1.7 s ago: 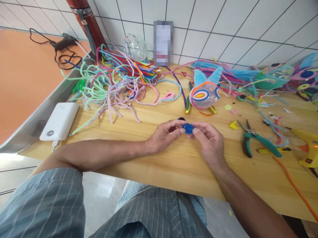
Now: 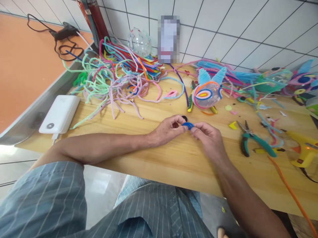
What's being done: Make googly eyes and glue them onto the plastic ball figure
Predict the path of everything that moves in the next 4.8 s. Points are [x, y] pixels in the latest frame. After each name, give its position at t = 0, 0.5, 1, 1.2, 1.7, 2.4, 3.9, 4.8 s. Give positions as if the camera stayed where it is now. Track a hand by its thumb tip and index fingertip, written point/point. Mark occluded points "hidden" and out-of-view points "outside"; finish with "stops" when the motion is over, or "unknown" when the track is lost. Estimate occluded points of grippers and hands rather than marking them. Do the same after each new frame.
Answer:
dark blue coiled pipe cleaner: [188, 126] [192, 124] [191, 128] [190, 129] [191, 130] stops
left hand: [192, 129]/[183, 128] [192, 125]/[186, 128] [194, 126]/[186, 127] [192, 125]/[185, 127] [195, 128]/[186, 130] [194, 132]/[186, 132] stops
right hand: [191, 128]/[191, 130] [194, 122]/[195, 126] [192, 126]/[191, 128] [192, 128]/[192, 129] stops

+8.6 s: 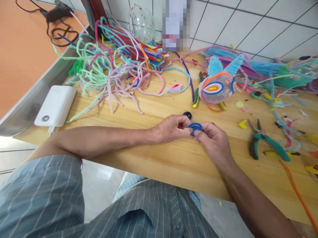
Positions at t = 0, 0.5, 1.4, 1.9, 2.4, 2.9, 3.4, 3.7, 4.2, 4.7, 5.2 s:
left hand: [195, 133]/[187, 132] [197, 134]/[189, 133] [197, 134]/[189, 132] [198, 131]/[189, 129] [196, 133]/[189, 131] [197, 130]/[188, 129] [202, 127]/[189, 127] [199, 126]/[193, 128] [196, 129]/[188, 129] [198, 128]/[190, 128] [201, 129]/[190, 129]

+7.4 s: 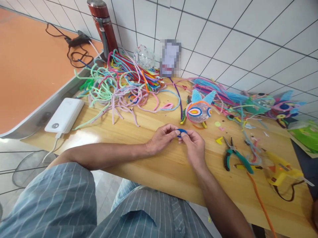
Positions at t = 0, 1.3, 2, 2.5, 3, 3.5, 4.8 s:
left hand: [183, 132]/[178, 133] [183, 134]/[177, 134] [181, 136]/[177, 136] [184, 139]/[178, 138] [182, 133]/[178, 134] [184, 136]/[180, 137] [183, 133]/[179, 133]

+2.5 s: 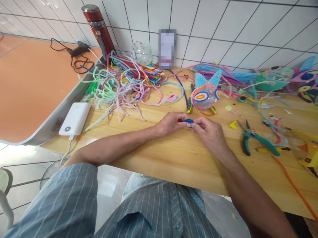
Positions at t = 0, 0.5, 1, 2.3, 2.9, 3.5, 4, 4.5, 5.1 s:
left hand: [193, 125]/[187, 126] [190, 120]/[186, 123] [193, 122]/[188, 125] [192, 118]/[187, 121] [189, 125]/[188, 126] [192, 119]/[187, 122] [193, 120]/[187, 122] [195, 125]/[191, 123] [193, 128]/[186, 123]

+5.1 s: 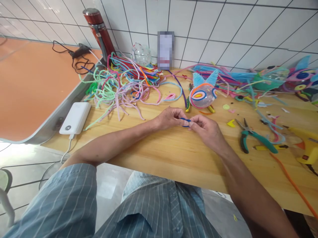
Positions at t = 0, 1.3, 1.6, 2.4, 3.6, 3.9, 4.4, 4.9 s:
left hand: [191, 125]/[184, 122] [194, 124]/[186, 121] [191, 119]/[184, 119] [191, 117]/[186, 121] [191, 119]/[186, 121] stops

